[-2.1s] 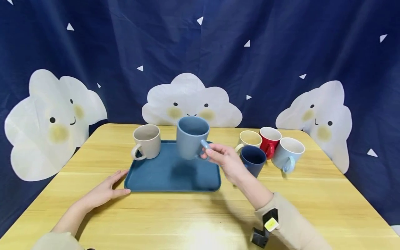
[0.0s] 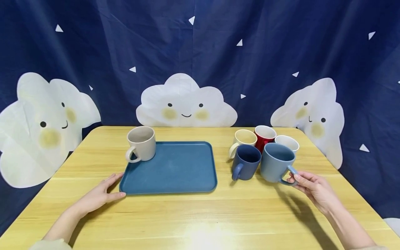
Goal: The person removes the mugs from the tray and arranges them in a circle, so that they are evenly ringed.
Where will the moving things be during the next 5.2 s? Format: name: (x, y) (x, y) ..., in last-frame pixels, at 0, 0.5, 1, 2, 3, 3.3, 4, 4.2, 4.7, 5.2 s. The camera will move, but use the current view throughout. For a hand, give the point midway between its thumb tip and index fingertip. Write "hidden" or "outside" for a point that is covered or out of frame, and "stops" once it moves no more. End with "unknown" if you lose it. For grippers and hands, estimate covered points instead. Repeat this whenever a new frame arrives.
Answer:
gray-blue mug: (277, 162) (281, 165) (283, 166) stops
right hand: (293, 178) (298, 180) (303, 183) (310, 157) (170, 148) (151, 150) (129, 159) (126, 160) (126, 159) (133, 157)

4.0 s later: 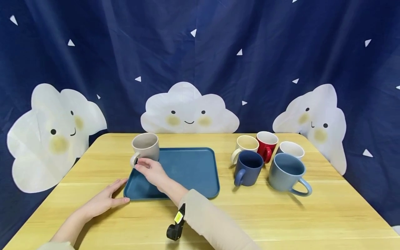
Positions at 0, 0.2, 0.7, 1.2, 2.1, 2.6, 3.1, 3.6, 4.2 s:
beige mug: (146, 148) (146, 148) (144, 149) (143, 151) (148, 144) (181, 133) (229, 132) (267, 154) (275, 183)
right hand: (133, 164) (131, 165) (131, 164) (138, 162) (154, 154) (193, 148) (244, 151) (289, 177) (294, 204)

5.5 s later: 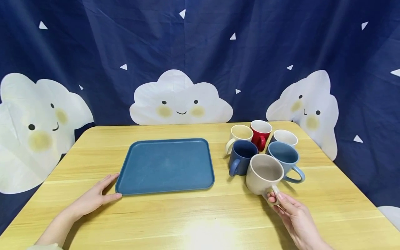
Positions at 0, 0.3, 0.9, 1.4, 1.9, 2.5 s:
right hand: (274, 195) (273, 194) (272, 192) (271, 191) (271, 190) (278, 186)

